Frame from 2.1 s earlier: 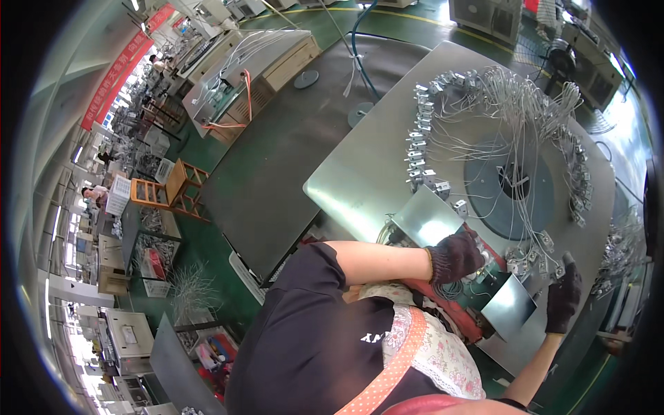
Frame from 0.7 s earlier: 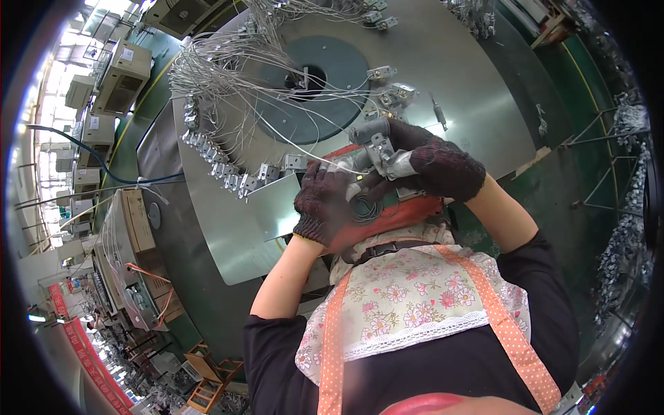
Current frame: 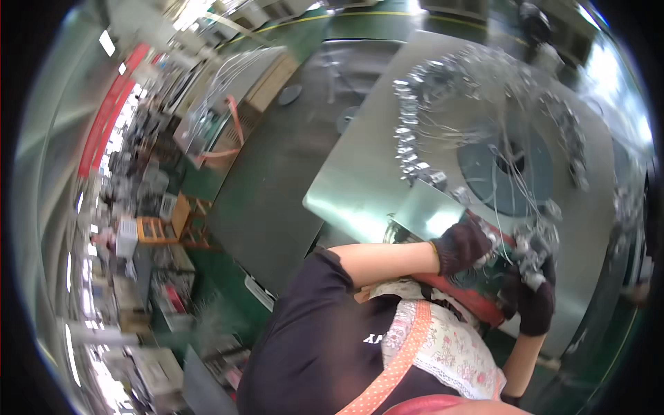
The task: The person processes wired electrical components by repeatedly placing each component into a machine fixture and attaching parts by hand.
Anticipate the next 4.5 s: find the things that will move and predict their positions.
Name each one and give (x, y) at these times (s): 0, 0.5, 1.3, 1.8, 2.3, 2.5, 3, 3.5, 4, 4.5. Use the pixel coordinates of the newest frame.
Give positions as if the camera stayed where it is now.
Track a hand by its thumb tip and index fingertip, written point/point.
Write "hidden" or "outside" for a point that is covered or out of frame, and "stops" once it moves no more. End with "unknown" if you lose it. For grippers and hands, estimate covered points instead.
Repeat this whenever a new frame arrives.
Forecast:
metal thermostat with capillary wire: (490, 257) (488, 252) (446, 190) (450, 176) stops
metal thermostat with capillary wire: (531, 268) (578, 277) (482, 238) (479, 231) (485, 244) (487, 249) (489, 245) (483, 245) (488, 248) (488, 248)
metal thermostat with capillary wire: hidden hidden hidden hidden hidden hidden hidden (558, 251) (532, 235) (535, 238)
left hand: (476, 247)/(477, 242) (478, 246)/(480, 236) (446, 175)/(448, 169) (464, 228)/(471, 217) (470, 248)/(475, 242) (476, 244)/(475, 242) (480, 247)/(481, 243) (464, 246)/(476, 233) (471, 253)/(483, 233) (473, 252)/(480, 232)
right hand: (532, 272)/(530, 238) (574, 286)/(569, 262) (481, 252)/(480, 240) (470, 254)/(486, 215) (517, 247)/(521, 229) (523, 246)/(530, 232) (582, 247)/(586, 229) (558, 260)/(554, 227) (546, 235)/(530, 214) (538, 258)/(531, 215)

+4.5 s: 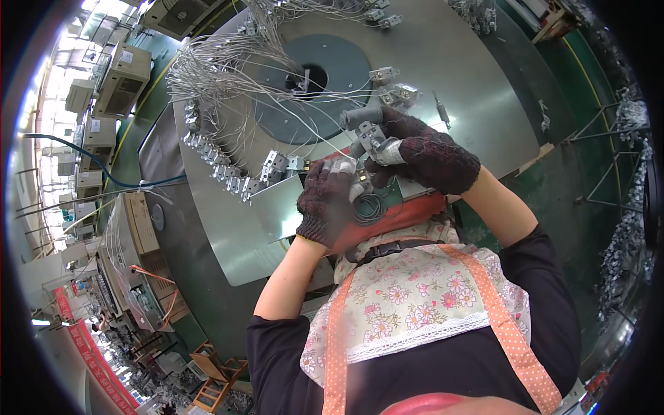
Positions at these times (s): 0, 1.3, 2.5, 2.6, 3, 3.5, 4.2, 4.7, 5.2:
metal thermostat with capillary wire: (359, 178) hidden (290, 165) stops
metal thermostat with capillary wire: (370, 138) (348, 176) (364, 174) (363, 176) (360, 179) (361, 178) (361, 186) stops
metal thermostat with capillary wire: hidden hidden (398, 103) (396, 96) (420, 79) (410, 124) (368, 135) stops
left hand: (361, 185)/(351, 165) (287, 155)/(284, 149) (364, 185)/(349, 161) (363, 187)/(349, 163) (364, 189)/(350, 166) (366, 188)/(352, 165) (364, 190)/(360, 169) (358, 189)/(356, 164) (360, 187)/(357, 162)
right hand: (388, 154)/(349, 121) (368, 178)/(354, 170) (402, 113)/(388, 98) (399, 103)/(386, 91) (422, 89)/(410, 62) (410, 138)/(391, 116) (400, 137)/(347, 109) (379, 147)/(346, 113) (387, 147)/(346, 115)

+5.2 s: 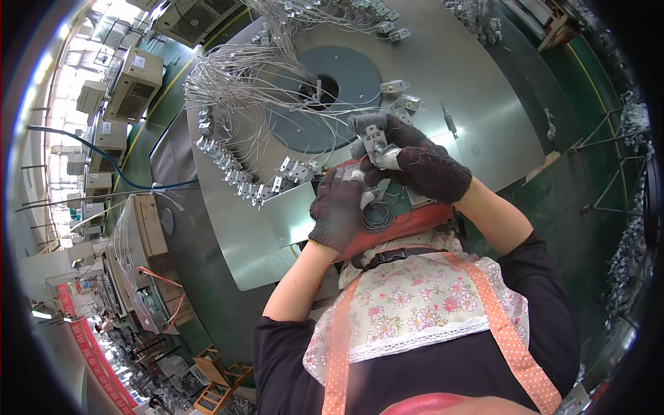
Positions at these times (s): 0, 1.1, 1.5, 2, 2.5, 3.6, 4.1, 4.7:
metal thermostat with capillary wire: (368, 192) (332, 171) (318, 163) stops
metal thermostat with capillary wire: (376, 143) (365, 184) (363, 181) (374, 181) (372, 186) stops
metal thermostat with capillary wire: (408, 104) (408, 104) (408, 104) (408, 104) (410, 93) (377, 141) (376, 136) (370, 138)
left hand: (369, 194)/(367, 170) (311, 166)/(309, 155) (315, 160)/(307, 147) (372, 197)/(364, 177) (375, 197)/(361, 172) (371, 196)/(362, 172) (370, 196)/(363, 172) (373, 195)/(369, 170)
right hand: (395, 153)/(356, 123) (384, 191)/(359, 173) (377, 190)/(359, 172) (380, 181)/(354, 156) (420, 102)/(413, 88) (375, 136)/(360, 124) (377, 148)/(361, 122) (378, 151)/(358, 125)

